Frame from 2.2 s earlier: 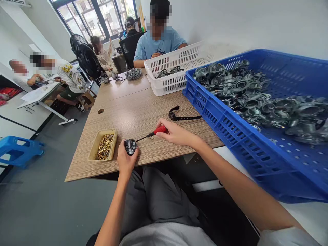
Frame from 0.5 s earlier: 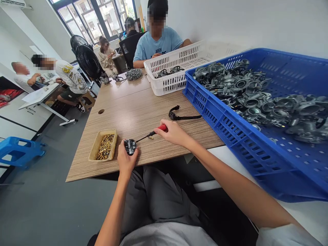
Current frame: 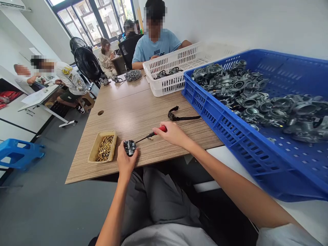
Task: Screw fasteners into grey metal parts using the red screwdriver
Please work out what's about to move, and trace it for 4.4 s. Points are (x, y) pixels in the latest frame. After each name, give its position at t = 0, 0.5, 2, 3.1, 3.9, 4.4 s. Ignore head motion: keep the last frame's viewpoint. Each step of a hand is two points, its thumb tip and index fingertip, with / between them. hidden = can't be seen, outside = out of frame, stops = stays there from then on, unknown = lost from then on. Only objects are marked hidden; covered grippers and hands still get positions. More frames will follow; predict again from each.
red-handled screwdriver: (153, 134) (153, 133) (168, 141) (164, 144) (162, 147) (161, 148)
brass screw: (150, 139) (150, 139) (150, 139) (144, 143) (143, 148) (143, 149)
right hand: (153, 129)/(164, 133) (155, 133)/(159, 131) (153, 142)/(154, 140) (150, 145)/(149, 143) (145, 150)/(146, 147) (145, 150)/(146, 148)

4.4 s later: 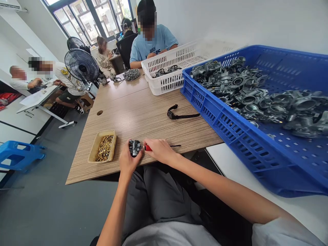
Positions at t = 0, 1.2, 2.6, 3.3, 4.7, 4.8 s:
red-handled screwdriver: (161, 146) (161, 147) (153, 128) (152, 131) stops
brass screw: (142, 148) hidden (136, 141) (136, 142) (134, 143) (134, 143)
left hand: (140, 149)/(131, 139) (142, 151)/(133, 139) (136, 146)/(126, 138) stops
right hand: (145, 149)/(146, 147) (145, 151)/(145, 148) (158, 128)/(156, 125) (156, 128)/(156, 129) (154, 128)/(161, 129) (154, 128)/(160, 130)

